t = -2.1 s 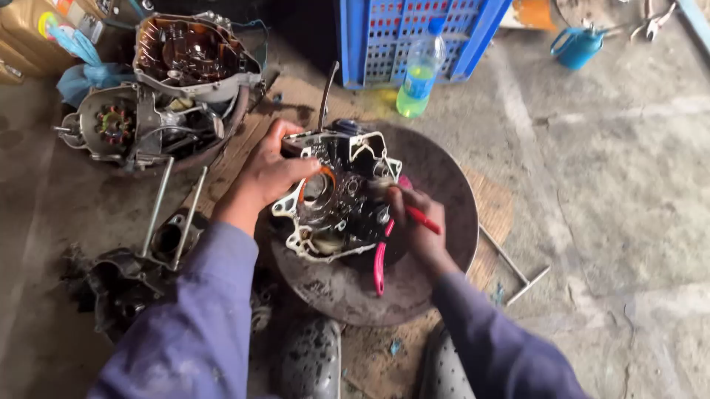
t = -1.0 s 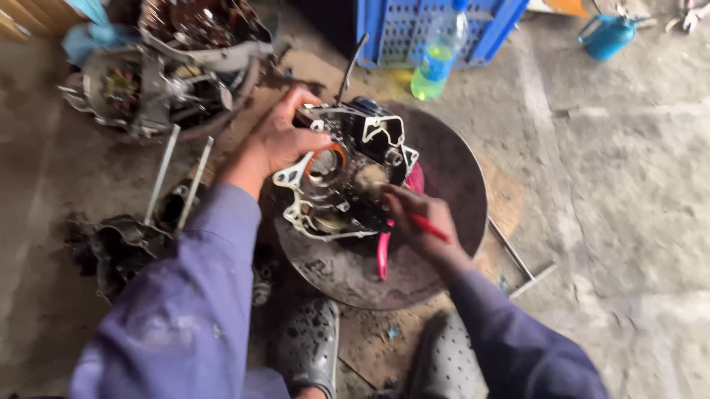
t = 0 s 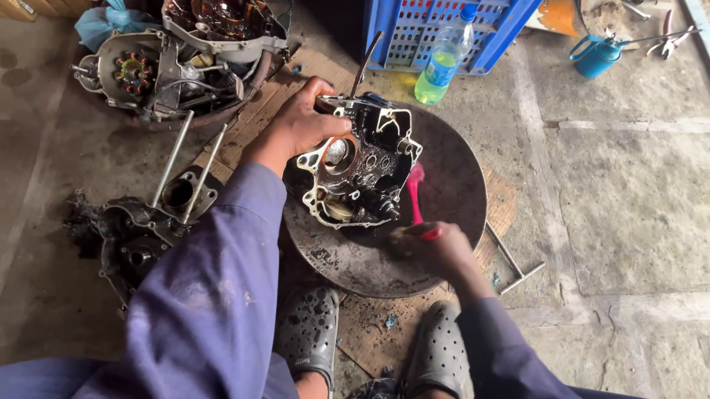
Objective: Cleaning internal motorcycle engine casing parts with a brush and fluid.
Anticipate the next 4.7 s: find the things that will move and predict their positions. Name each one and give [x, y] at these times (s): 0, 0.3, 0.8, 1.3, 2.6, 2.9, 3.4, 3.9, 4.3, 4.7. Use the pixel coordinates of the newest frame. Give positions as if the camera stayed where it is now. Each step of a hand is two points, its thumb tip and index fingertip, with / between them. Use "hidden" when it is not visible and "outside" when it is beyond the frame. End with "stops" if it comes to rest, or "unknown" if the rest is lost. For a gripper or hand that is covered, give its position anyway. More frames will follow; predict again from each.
oily engine crankcase half with orange-rimmed bore: [359, 163] [357, 161] [358, 158] [365, 160] [376, 163] [375, 164] [379, 165] [377, 165] [372, 165] [371, 162]
red-handled round paintbrush: [422, 233] [414, 244] [405, 227] [444, 203] [426, 198] [418, 198] [430, 188] [425, 196] [424, 195] [420, 189]
pink plastic scrub brush: [415, 202] [440, 209] [430, 203] stops
left hand: [346, 125]/[337, 95] [341, 121]/[331, 94] [342, 120]/[331, 90] [351, 125]/[348, 87] [364, 126]/[358, 87] [363, 128]/[352, 82] [368, 125]/[350, 72] [364, 129]/[348, 74] [355, 129]/[347, 86] [358, 128]/[349, 89]
right hand: [398, 238]/[401, 234] [405, 237]/[404, 224] [400, 215]/[400, 204] [459, 193]/[456, 187] [431, 219]/[426, 200] [416, 211]/[430, 187] [430, 186]/[431, 183] [421, 189]/[426, 190] [417, 205]/[418, 179] [406, 198]/[417, 175]

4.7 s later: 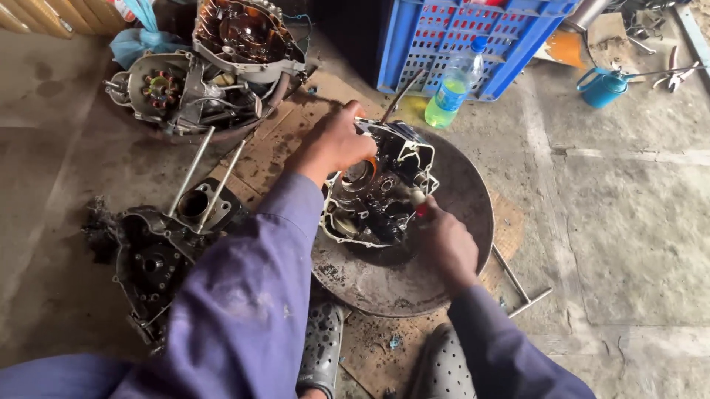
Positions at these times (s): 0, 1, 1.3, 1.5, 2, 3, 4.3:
red-handled round paintbrush: [424, 213] [431, 212] [431, 211] [396, 214] [404, 215] [416, 237] [433, 228]
left hand: [366, 152]/[359, 114] [373, 150]/[359, 103] [373, 152]/[364, 113] [372, 155]/[364, 109] [372, 151]/[367, 109] [374, 151]/[370, 116] [379, 152]/[381, 116]
right hand: [410, 221]/[421, 199] [426, 215]/[429, 201] [425, 225]/[424, 210] [411, 229]/[407, 214] [411, 233]/[400, 200] [416, 241]/[418, 252] [427, 229]/[433, 236]

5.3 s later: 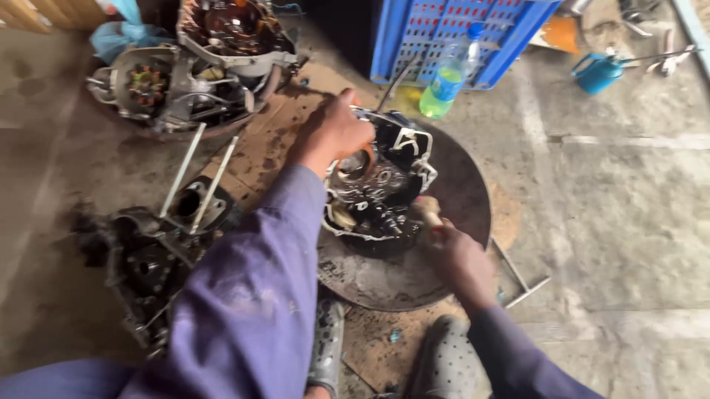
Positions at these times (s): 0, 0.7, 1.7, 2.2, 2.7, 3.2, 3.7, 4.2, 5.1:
oily engine crankcase half with orange-rimmed bore: [376, 175] [359, 171] [366, 173] [375, 175] [369, 177] [369, 172] [372, 172] [369, 174] [366, 176]
red-handled round paintbrush: [437, 228] [414, 235] [414, 231] [417, 238] [397, 240] [401, 239] [400, 236] [406, 236] [399, 238]
left hand: [357, 131]/[345, 88] [334, 129]/[321, 100] [345, 125]/[328, 98] [361, 127]/[343, 93] [352, 129]/[334, 99] [350, 126]/[330, 95] [352, 124]/[335, 99] [351, 130]/[332, 95] [350, 129]/[334, 101]
right hand: [430, 230]/[433, 232] [410, 233]/[416, 239] [419, 236]/[413, 228] [405, 238]/[409, 239] [394, 235]/[393, 256] [395, 241]/[398, 253] [394, 233]/[401, 240] [402, 246]/[407, 230] [403, 246]/[401, 232]

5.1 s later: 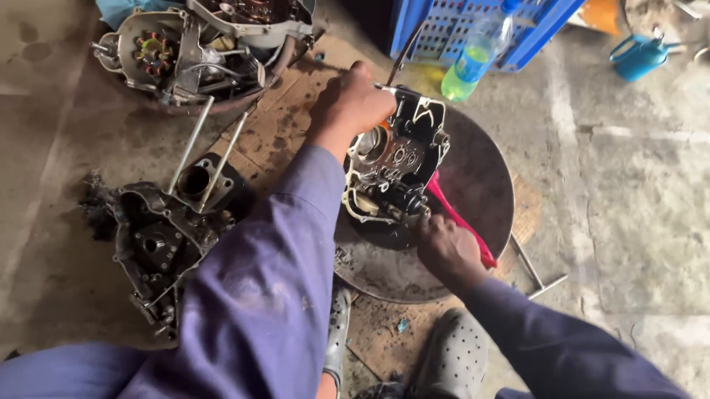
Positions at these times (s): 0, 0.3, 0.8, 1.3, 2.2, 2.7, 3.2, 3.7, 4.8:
red-handled round paintbrush: [422, 224] [423, 226] [428, 215] [454, 224] [426, 224] [424, 218] [424, 219] [428, 226] [436, 239]
left hand: [381, 104]/[363, 71] [378, 104]/[363, 73] [362, 100]/[350, 82] [367, 98]/[344, 62] [375, 102]/[354, 65] [378, 101]/[359, 69] [380, 100]/[362, 69] stops
right hand: [426, 233]/[425, 217] [420, 223]/[437, 250] [427, 210]/[433, 221] [486, 229]/[466, 220] [441, 239]/[438, 235] [432, 228]/[442, 229] [444, 232]/[434, 211] [439, 239]/[434, 228] [447, 248]/[461, 257]

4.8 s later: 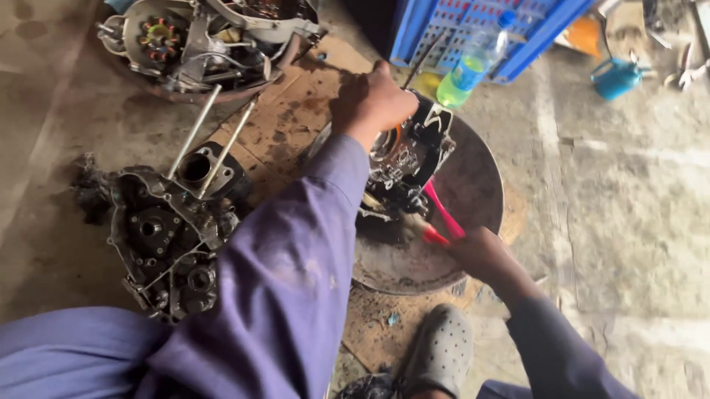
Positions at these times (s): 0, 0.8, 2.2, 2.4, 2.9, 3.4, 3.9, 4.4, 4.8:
red-handled round paintbrush: [438, 237] [447, 213] [440, 236] [427, 236] [452, 210] [447, 253] [428, 247] [480, 249] [449, 156]
left hand: [401, 99]/[382, 66] [404, 96]/[382, 60] [387, 100]/[364, 75] [394, 101]/[370, 72] [390, 99]/[359, 63] [389, 97]/[363, 66] [396, 94]/[375, 65] [399, 104]/[375, 62] [412, 107]/[387, 78]
right hand: [449, 245]/[461, 255] [462, 220]/[465, 211] [430, 221]/[430, 219] [419, 227]/[417, 227] [444, 201]/[428, 197] [433, 226]/[429, 220] [417, 216]/[410, 211] [466, 217]/[455, 212] [414, 149]/[404, 156]

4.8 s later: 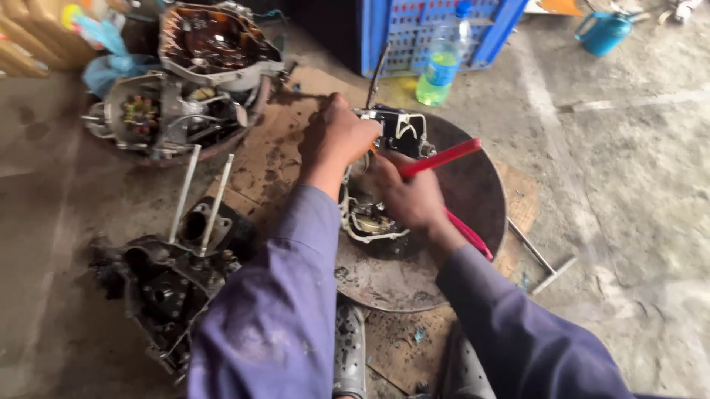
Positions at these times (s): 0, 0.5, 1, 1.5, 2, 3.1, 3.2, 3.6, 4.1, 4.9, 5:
oily engine crankcase half with orange-rimmed bore: [385, 172] [384, 169] [389, 172] [388, 167] [382, 169] [378, 162] [380, 165] [384, 162] stops
red-handled round paintbrush: [419, 166] [411, 191] [450, 183] [403, 239] [426, 266] [396, 260] [395, 263] [470, 197] [446, 191] [457, 178] [465, 170]
left hand: [369, 128]/[342, 103] [374, 70]/[334, 94] [387, 63]/[343, 85] [385, 74]/[341, 92] [384, 77]/[335, 91] [383, 100]/[322, 89] [388, 103]/[328, 88] [401, 102]/[337, 73] [394, 110]/[354, 72] [391, 109]/[356, 63] [391, 110]/[355, 66]
right hand: [382, 168]/[376, 175] [386, 166]/[379, 174] [419, 152]/[400, 156] [362, 200]/[370, 210] [411, 253]/[412, 244] [393, 240]/[410, 242] [388, 241]/[403, 239] [458, 182]/[450, 176] [426, 177]/[426, 165] [426, 176]/[429, 173] [436, 152]/[432, 150]

